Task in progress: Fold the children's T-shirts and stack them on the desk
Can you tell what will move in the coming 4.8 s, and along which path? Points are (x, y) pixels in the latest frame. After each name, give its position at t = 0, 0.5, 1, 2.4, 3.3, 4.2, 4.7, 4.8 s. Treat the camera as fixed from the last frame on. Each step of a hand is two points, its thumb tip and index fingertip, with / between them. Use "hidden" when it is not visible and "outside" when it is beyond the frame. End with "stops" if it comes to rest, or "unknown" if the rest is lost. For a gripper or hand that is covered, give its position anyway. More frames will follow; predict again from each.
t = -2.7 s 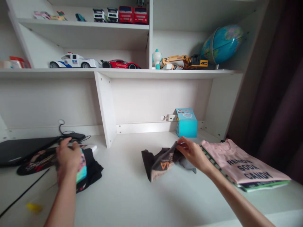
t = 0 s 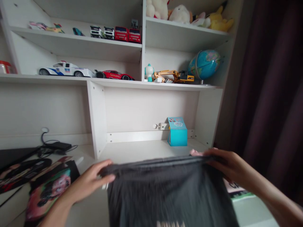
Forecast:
dark gray T-shirt with beige print: (166, 194) (152, 123) (156, 183) (154, 182) (154, 186) (153, 186) (155, 188) (155, 188)
left hand: (119, 160)/(117, 154) (121, 132)/(123, 129) (134, 202)/(141, 192) (126, 159)/(129, 154) (124, 149)/(124, 154) (123, 150)/(125, 150) (117, 153)/(117, 149) (117, 155)/(117, 152)
right hand: (198, 151)/(198, 151) (203, 130)/(198, 126) (200, 199)/(196, 198) (173, 195)/(171, 181) unknown

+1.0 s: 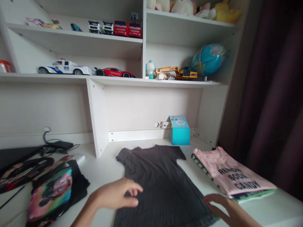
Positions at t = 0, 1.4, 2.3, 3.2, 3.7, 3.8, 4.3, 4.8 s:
left hand: (135, 204)/(142, 193) (127, 159)/(130, 154) (125, 149)/(125, 154) (124, 150)/(126, 150) (118, 152)/(118, 149) (118, 154)/(117, 152) (119, 164)/(123, 155) (119, 157)/(122, 153)
right hand: (205, 201)/(200, 200) (175, 196)/(174, 181) unknown

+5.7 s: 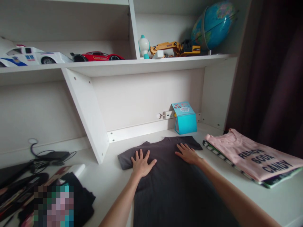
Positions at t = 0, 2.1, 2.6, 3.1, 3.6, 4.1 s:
dark gray T-shirt with beige print: (168, 180) (182, 186) (185, 184) (183, 183) (181, 182) (175, 185)
left hand: (156, 160)/(149, 151) (135, 139)/(135, 139) (151, 140)/(152, 141) (162, 158)/(158, 151) (159, 156)/(158, 151) (148, 150)/(144, 143)

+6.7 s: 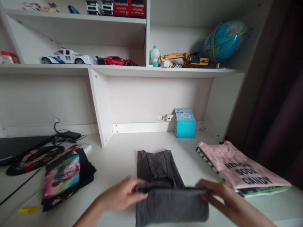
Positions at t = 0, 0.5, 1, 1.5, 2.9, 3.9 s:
dark gray T-shirt with beige print: (163, 186) (159, 170) (159, 171) (164, 165) (160, 187) (186, 195)
left hand: (143, 198)/(147, 191) (143, 151)/(142, 153) (143, 151)/(144, 149) (142, 171)/(152, 167) (150, 211)/(156, 191) (164, 195)/(155, 175)

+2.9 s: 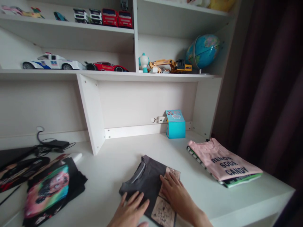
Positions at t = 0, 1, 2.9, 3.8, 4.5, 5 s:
black T-shirt with colorful round print: (53, 188) (53, 188) (111, 155) (166, 175) (165, 185) (168, 126)
dark gray T-shirt with beige print: (154, 188) (170, 193) (224, 158) (225, 161) stops
left hand: (145, 213)/(150, 194) (157, 196)/(149, 177) (127, 162)/(131, 161) (163, 173)/(165, 160) (163, 169)/(162, 162) (114, 114)/(116, 107)
right hand: (166, 192)/(161, 178) (193, 183)/(182, 175) (193, 159)/(189, 152) (176, 160)/(176, 162) (184, 169)/(177, 164) (274, 88)/(259, 72)

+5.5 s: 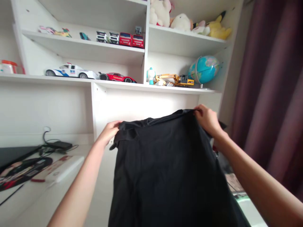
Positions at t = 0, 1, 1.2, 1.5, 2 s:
black T-shirt with colorful round print: (168, 172) (153, 178) (152, 176) (147, 172) (147, 172)
left hand: (122, 128)/(124, 123) (117, 156)/(113, 155) (120, 153)/(119, 150) (131, 158)/(130, 154) (133, 159)/(130, 154)
right hand: (197, 112)/(193, 108) (173, 216)/(171, 196) (158, 210)/(157, 194) (143, 210)/(140, 209) (164, 161)/(166, 156)

